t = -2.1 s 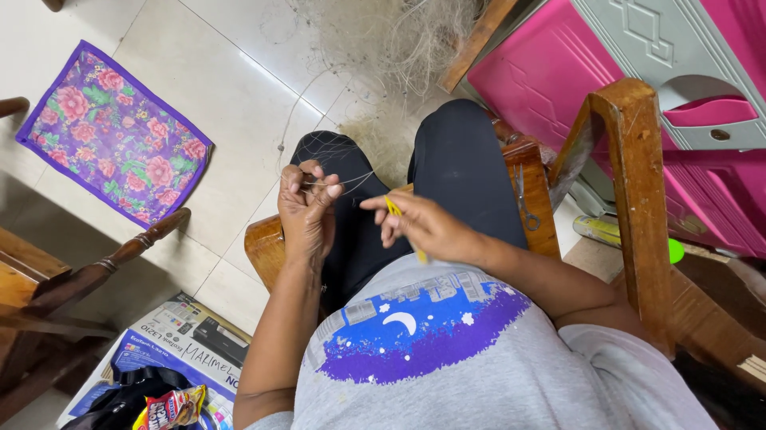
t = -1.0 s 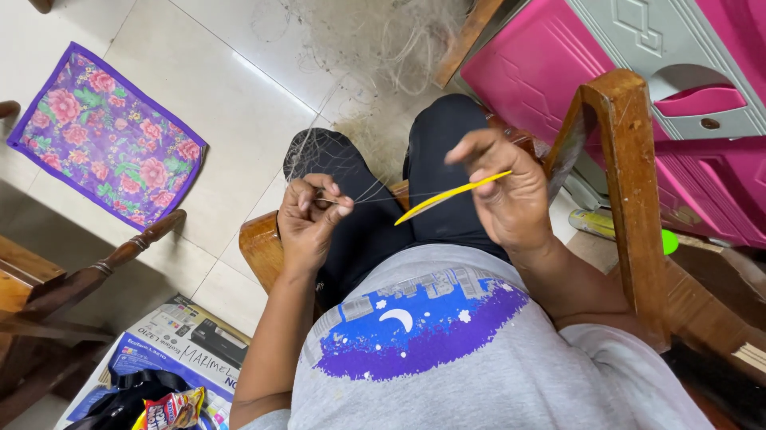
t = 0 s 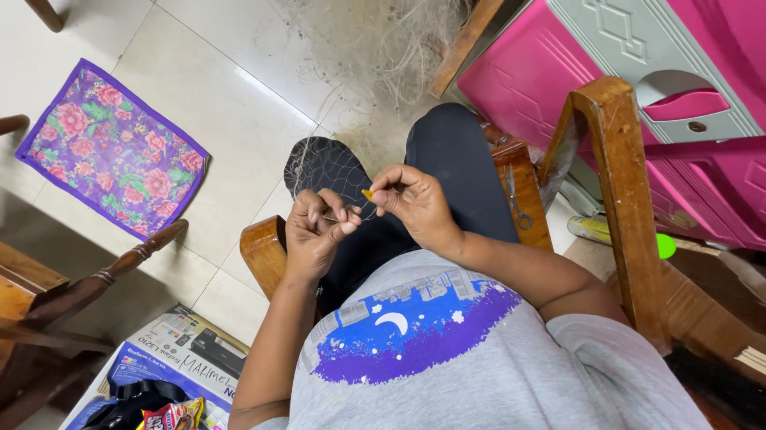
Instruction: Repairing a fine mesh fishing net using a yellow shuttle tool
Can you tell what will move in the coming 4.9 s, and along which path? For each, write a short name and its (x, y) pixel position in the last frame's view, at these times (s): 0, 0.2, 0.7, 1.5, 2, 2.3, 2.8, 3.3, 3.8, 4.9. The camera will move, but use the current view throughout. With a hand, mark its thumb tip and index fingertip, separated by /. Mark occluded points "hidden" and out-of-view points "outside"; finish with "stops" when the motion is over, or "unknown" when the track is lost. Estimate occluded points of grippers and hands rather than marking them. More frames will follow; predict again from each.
yellow netting shuttle: (373, 198) (371, 204) (380, 192) (390, 178) (406, 188) (395, 193) (378, 185) (365, 198) (362, 224) (449, 192)
fine mesh fishing net: (326, 170) (325, 167) (326, 169) (315, 161) stops
left hand: (353, 223)/(314, 219) (364, 219)/(328, 207) (346, 200)/(376, 191) (326, 183)/(349, 156) (308, 183)/(320, 152) (318, 188)/(319, 154) (352, 206)/(316, 149) (353, 212)/(335, 156) (357, 200)/(347, 156) (325, 192)/(325, 155)
right hand: (370, 193)/(372, 188) (371, 201)/(382, 188) (382, 194)/(392, 179) (406, 185)/(404, 184) (409, 188)/(400, 189) (395, 193)/(389, 200) (381, 188)/(377, 185) (361, 193)/(364, 193) (363, 258)/(360, 256) (383, 187)/(376, 180)

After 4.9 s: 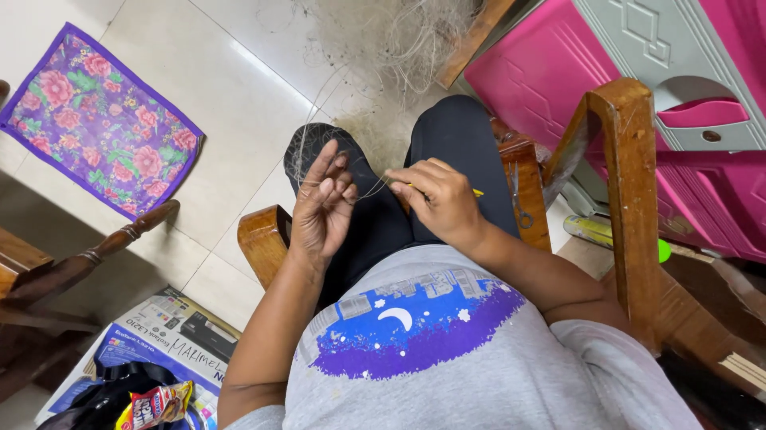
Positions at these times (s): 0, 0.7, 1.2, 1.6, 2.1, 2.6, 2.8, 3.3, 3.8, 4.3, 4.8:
yellow netting shuttle: (461, 191) (454, 187) (452, 191) (398, 214) (380, 212) (382, 211) (403, 170) (395, 156) (375, 180) (344, 224) (385, 206)
left hand: (331, 184)/(332, 144) (332, 183)/(326, 175) (329, 182)/(325, 178) (358, 194)/(337, 184) (318, 174)/(320, 161) (320, 174)/(322, 156) (329, 178)/(338, 159) (331, 177)/(345, 157) (341, 178)/(358, 165) (336, 171)/(351, 159) (334, 174)/(334, 150)
right hand: (393, 182)/(386, 174) (401, 181)/(396, 187) (387, 195)/(385, 201) (371, 217)/(360, 218) (385, 195)/(363, 165) (383, 221)/(352, 178) (385, 176)/(362, 175) (368, 164)/(370, 169) (357, 190)/(358, 187) (342, 246)/(328, 252) (369, 213)/(357, 185)

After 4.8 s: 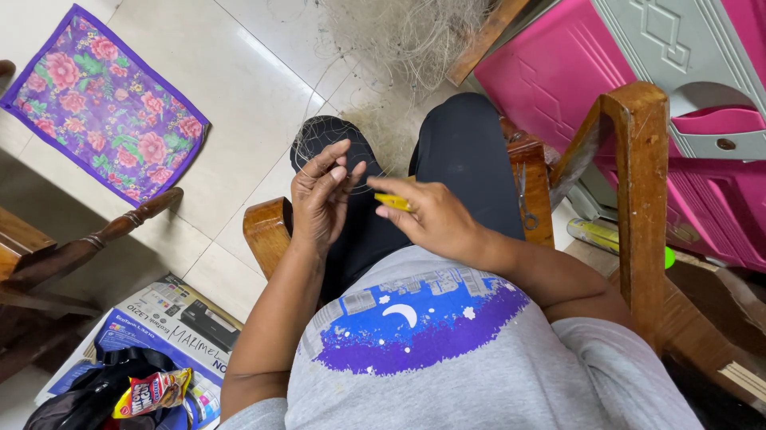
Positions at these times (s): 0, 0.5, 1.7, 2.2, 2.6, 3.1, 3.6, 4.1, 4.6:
yellow netting shuttle: (395, 202) (437, 261) (379, 189) (361, 185) (453, 195) (477, 183) (508, 157) (499, 163) (507, 163)
left hand: (344, 168)/(344, 143) (333, 172)/(336, 142) (293, 179)/(346, 138) (296, 172)/(365, 146) (342, 189)/(356, 142) (325, 188)/(333, 137) (354, 173)/(343, 165) (341, 166)/(344, 165) (337, 162)/(337, 171)
right hand: (379, 208)/(368, 180) (401, 270)/(382, 274) (373, 181)/(370, 179) (369, 184)/(359, 175) (457, 199)/(446, 197) (447, 197)/(440, 194) (461, 155)/(457, 151) (456, 162)/(451, 161) (467, 156)/(462, 157)

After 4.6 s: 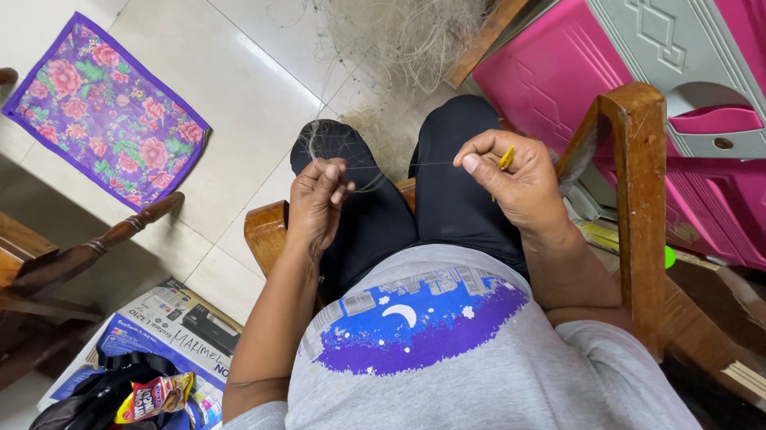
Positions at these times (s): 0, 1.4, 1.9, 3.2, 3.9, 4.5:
yellow netting shuttle: (504, 162) (397, 172) (410, 174) (468, 205) (381, 216) (379, 212)
left hand: (336, 164)/(336, 173) (366, 181)/(334, 185) (365, 181)/(355, 159) (303, 165)/(319, 194) (299, 170)/(315, 199) (312, 175)/(326, 208)
right hand: (464, 157)/(460, 158) (405, 176)/(418, 159) (402, 176)/(395, 176) (479, 216)/(462, 208) (366, 199)/(365, 186) (368, 196)/(365, 184)

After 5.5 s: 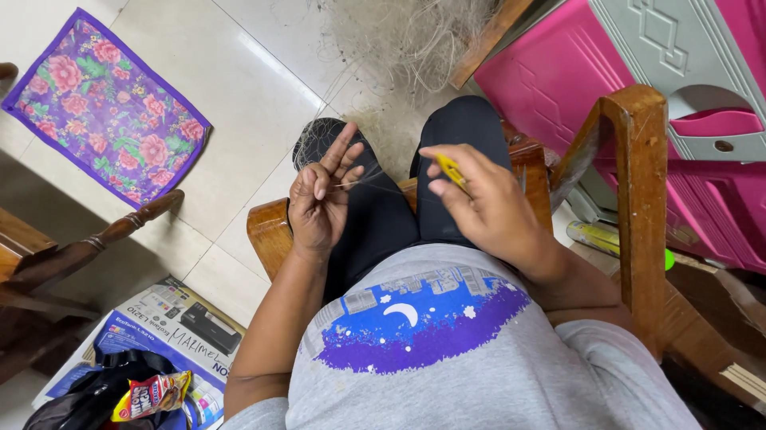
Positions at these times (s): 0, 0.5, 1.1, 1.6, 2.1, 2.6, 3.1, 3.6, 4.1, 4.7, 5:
yellow netting shuttle: (452, 172) (416, 198) (494, 170) (540, 179) (452, 195) (429, 261) (393, 209) (370, 185) (365, 188) (358, 193) (359, 192)
left hand: (308, 169)/(321, 200) (306, 177)/(322, 192) (337, 189)/(316, 189) (325, 190)/(316, 187) (332, 197)/(330, 183) (329, 182)/(326, 184) (329, 232)/(335, 184) (346, 242)/(350, 182) (329, 246)/(349, 181) (285, 230)/(345, 177) (275, 227)/(337, 176)
right hand: (432, 183)/(423, 151) (410, 199)/(404, 196) (484, 164)/(453, 133) (540, 179)/(507, 148) (455, 200)/(446, 195) (427, 261)/(382, 256) (381, 190)/(361, 190) (368, 179)/(361, 178) (367, 182)/(362, 180) (365, 183)/(354, 186) (363, 185)/(355, 184)

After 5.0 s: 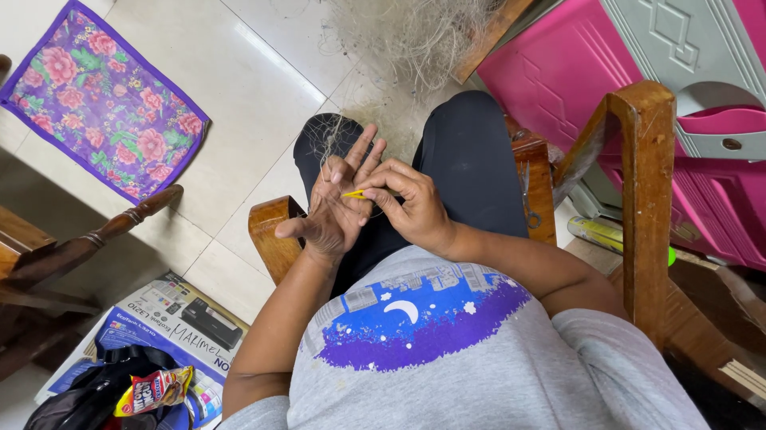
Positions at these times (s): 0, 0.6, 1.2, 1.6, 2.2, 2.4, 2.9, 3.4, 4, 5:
yellow netting shuttle: (361, 195) (366, 197) (429, 221) (448, 232) (480, 230) (486, 227) (477, 217) (494, 218) (516, 204) hidden
left hand: (277, 231)/(339, 178) (294, 234)/(349, 180) (342, 197)/(333, 191) (317, 173)/(329, 181) (312, 174)/(322, 178) (314, 175)/(323, 183) (359, 192)/(336, 200) (337, 203)/(305, 200) (350, 203)/(324, 197) (364, 189)/(351, 188)
right hand: (365, 187)/(357, 186) (362, 196)/(361, 183) (445, 253)/(445, 257) (435, 245)/(423, 239) (412, 258)/(396, 258) (415, 260)/(397, 260) (423, 287)/(397, 296) (430, 278)/(415, 285) (440, 258)/(422, 264) (441, 214)/(392, 215)

